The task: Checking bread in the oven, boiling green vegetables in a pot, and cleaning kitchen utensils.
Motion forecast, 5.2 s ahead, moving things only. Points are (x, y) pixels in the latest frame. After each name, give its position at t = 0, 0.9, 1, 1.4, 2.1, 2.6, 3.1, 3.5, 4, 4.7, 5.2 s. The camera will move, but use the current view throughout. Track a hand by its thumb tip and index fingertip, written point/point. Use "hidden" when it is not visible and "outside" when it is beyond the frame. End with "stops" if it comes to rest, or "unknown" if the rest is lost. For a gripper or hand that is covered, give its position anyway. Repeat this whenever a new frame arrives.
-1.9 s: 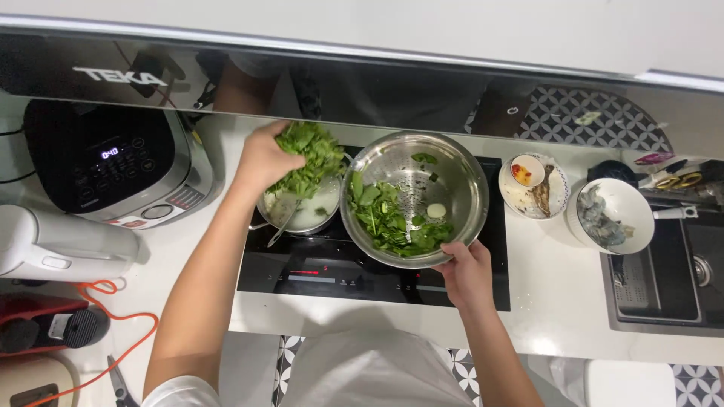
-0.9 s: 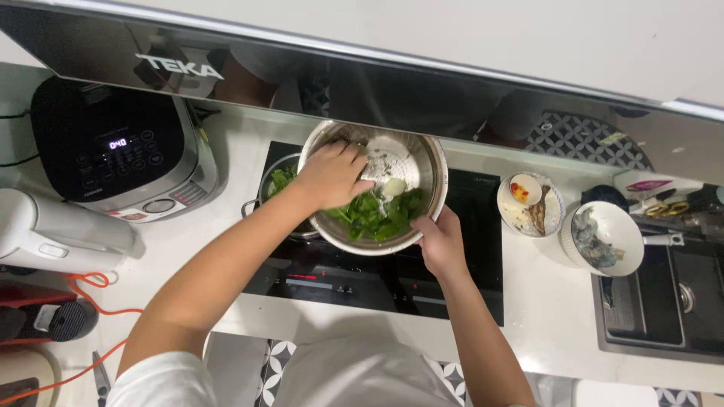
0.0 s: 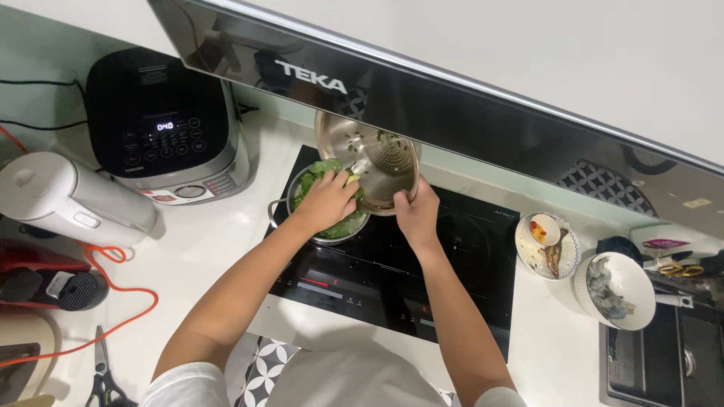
steel colander: (371, 158) (383, 156) (379, 158) (373, 167) (374, 165) (378, 161) (365, 153) (352, 152) (348, 152) (363, 159) (360, 148)
leafy green vegetables: (322, 198) (310, 242) stops
left hand: (353, 205)/(355, 187) (339, 192)/(345, 191) (355, 154)/(361, 154) (373, 186)/(380, 177) (367, 151)/(369, 115) (360, 151)/(368, 146) (354, 139)/(372, 103) (380, 176)/(407, 144) (389, 194)/(397, 163) (328, 165)/(330, 147) (370, 159)/(353, 130)
right hand: (401, 192)/(402, 172) (423, 182)/(418, 164) (421, 184)/(417, 166) (421, 192)/(416, 172) (423, 192)/(415, 177) (427, 186)/(421, 167) (420, 185)/(414, 176) (410, 183)/(406, 176) (403, 182)/(396, 169) (411, 186)/(418, 190) (405, 182)/(399, 175)

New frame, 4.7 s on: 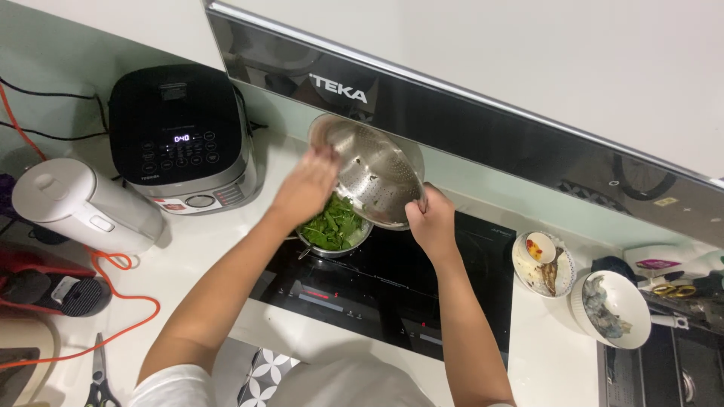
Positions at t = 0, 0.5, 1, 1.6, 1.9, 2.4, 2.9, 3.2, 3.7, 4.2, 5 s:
steel colander: (368, 173) (366, 162) (366, 154) (382, 159) (365, 158) (341, 173) (356, 165) (412, 159) (458, 205) (518, 262) (510, 270)
metal ladle: hidden hidden hidden hidden hidden hidden hidden hidden (276, 237) (294, 191) (295, 202)
left hand: (333, 176)/(336, 159) (374, 174)/(361, 145) (345, 209)/(345, 200) (352, 238)/(345, 238) (376, 167)/(388, 158) (349, 140)/(349, 139) (344, 140)/(342, 137) (322, 201)/(320, 181) (296, 262)/(258, 217) (306, 182)/(294, 186) (299, 202)/(290, 205)
right hand: (412, 203)/(417, 207) (406, 199)/(401, 191) (406, 187)/(405, 183) (417, 192)/(417, 188) (405, 197)/(402, 193) (386, 205)/(382, 194) (392, 204)/(391, 197) (431, 192)/(435, 179) (469, 254)/(468, 246) (516, 318)/(524, 302) (512, 327)/(519, 314)

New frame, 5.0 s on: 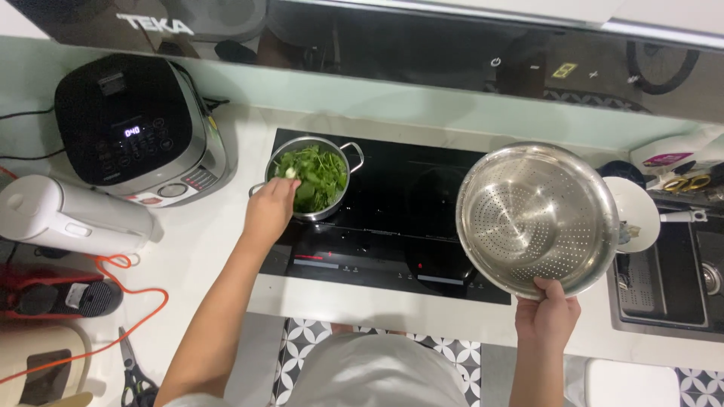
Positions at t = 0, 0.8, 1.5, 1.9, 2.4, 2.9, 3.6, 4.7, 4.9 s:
steel colander: (536, 220) (524, 216) (514, 226) (619, 294) outside outside (703, 226) outside outside
metal ladle: (294, 184) (311, 208) (261, 223) hidden hidden hidden hidden hidden hidden
left hand: (297, 184)/(290, 188) (311, 213)/(302, 219) (258, 252)/(257, 241) (275, 292)/(270, 289) (667, 298)/(649, 295) (597, 206)/(598, 185) (683, 206)/(684, 202) outside outside
right hand: (543, 281)/(550, 266) (533, 274)/(539, 260) (530, 285)/(530, 278) (629, 354)/(631, 346) outside outside outside outside outside

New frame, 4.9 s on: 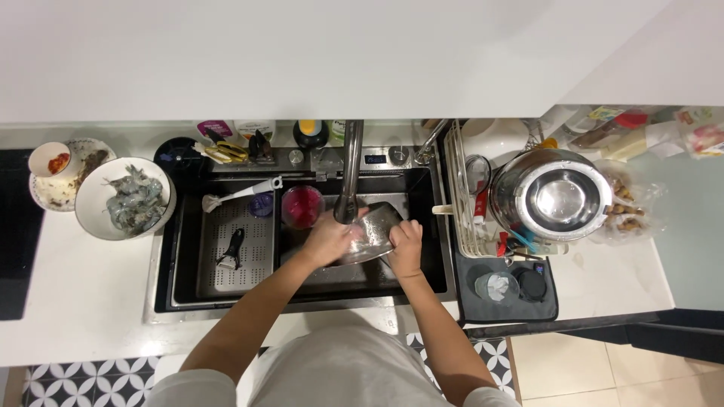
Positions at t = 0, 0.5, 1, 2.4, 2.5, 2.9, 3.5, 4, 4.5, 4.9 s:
steel colander: (364, 235) (349, 238) (356, 253) (341, 258) (350, 258) (347, 237) (350, 234) (294, 247) (283, 265) (292, 266)
black vegetable peeler: (231, 250) (231, 250) (231, 250) (231, 250) (231, 250) (231, 250) (231, 250) (231, 250) (248, 260) (284, 193)
left hand: (366, 236)/(363, 209) (303, 222)/(315, 224) (314, 239)/(324, 237) (324, 244)/(332, 243) (342, 255)/(348, 253) (366, 276)/(370, 266) (367, 241)/(370, 236) (269, 259)/(276, 255) (259, 271)/(256, 264) (292, 204)/(287, 193)
right hand: (389, 236)/(393, 241) (401, 280)/(392, 260) (326, 243)/(329, 212) (354, 245)/(376, 223) (386, 238)/(392, 234) (395, 257)/(398, 231) (357, 259)/(395, 222) (365, 242)/(353, 243) (342, 250)/(335, 245) (339, 256)/(333, 258)

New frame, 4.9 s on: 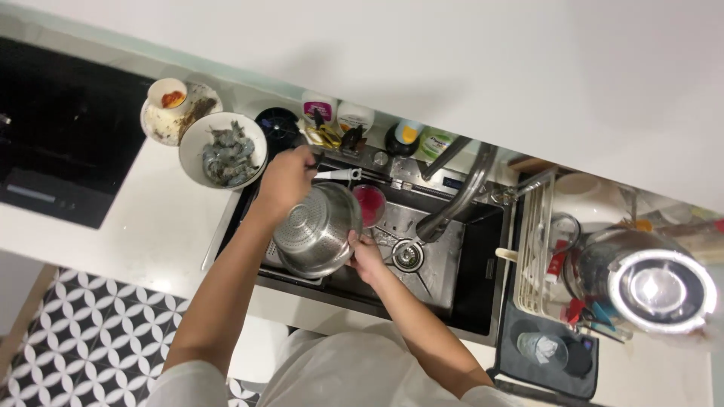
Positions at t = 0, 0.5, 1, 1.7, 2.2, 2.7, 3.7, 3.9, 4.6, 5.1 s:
steel colander: (316, 230) (219, 270) stops
black vegetable peeler: (308, 158) (333, 263) (439, 237) (493, 285) hidden hidden hidden hidden hidden hidden
left hand: (314, 171)/(309, 160) (320, 258)/(320, 262) (288, 250)/(292, 252) (324, 224)/(324, 224) (342, 263)/(341, 265) (344, 261)/(345, 260) (228, 291)/(226, 288) (104, 390)/(106, 371) outside outside
right hand: (352, 230)/(345, 233) (336, 270)/(328, 247) (415, 226)/(424, 223) (473, 272)/(487, 271) (366, 200)/(360, 199) (382, 247)/(384, 244) (300, 179)/(300, 189) (106, 248)/(118, 241) outside outside

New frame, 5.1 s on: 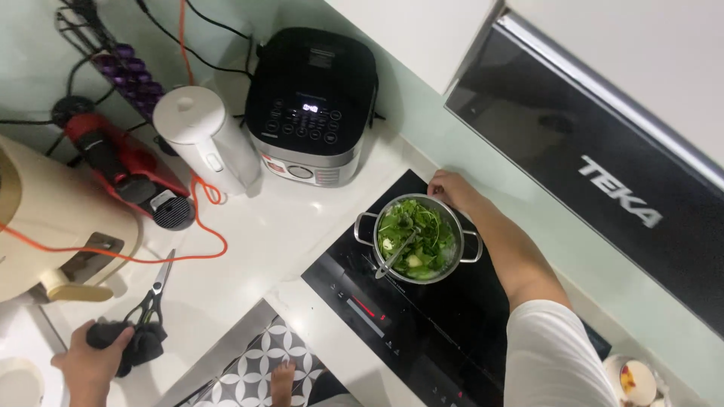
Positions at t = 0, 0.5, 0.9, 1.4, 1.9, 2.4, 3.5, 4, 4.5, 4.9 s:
black cleaning cloth: (127, 341) (98, 383) (297, 391) (210, 303) (312, 268) (482, 273) (586, 377) (547, 187) (580, 198) (501, 333)
black-handled kitchen scissors: (153, 300) (153, 300) (153, 300) (178, 305) (167, 329) (244, 322) (379, 350) (342, 350) (315, 350) (358, 320)
left hand: (133, 331)/(92, 329) (107, 380)/(65, 378) (306, 377)/(308, 357) (177, 337)/(167, 326) (183, 348)/(157, 341) (242, 340)/(236, 322) (375, 377)/(384, 339) unknown
right hand: (433, 190)/(430, 191) (461, 219)/(468, 209) (334, 332)/(304, 335) (222, 326)/(201, 298) (320, 300)/(323, 266) (461, 286)/(482, 270) (526, 393)/(549, 378) (516, 202)/(537, 186) (549, 203)/(568, 201) (449, 354)/(447, 319)

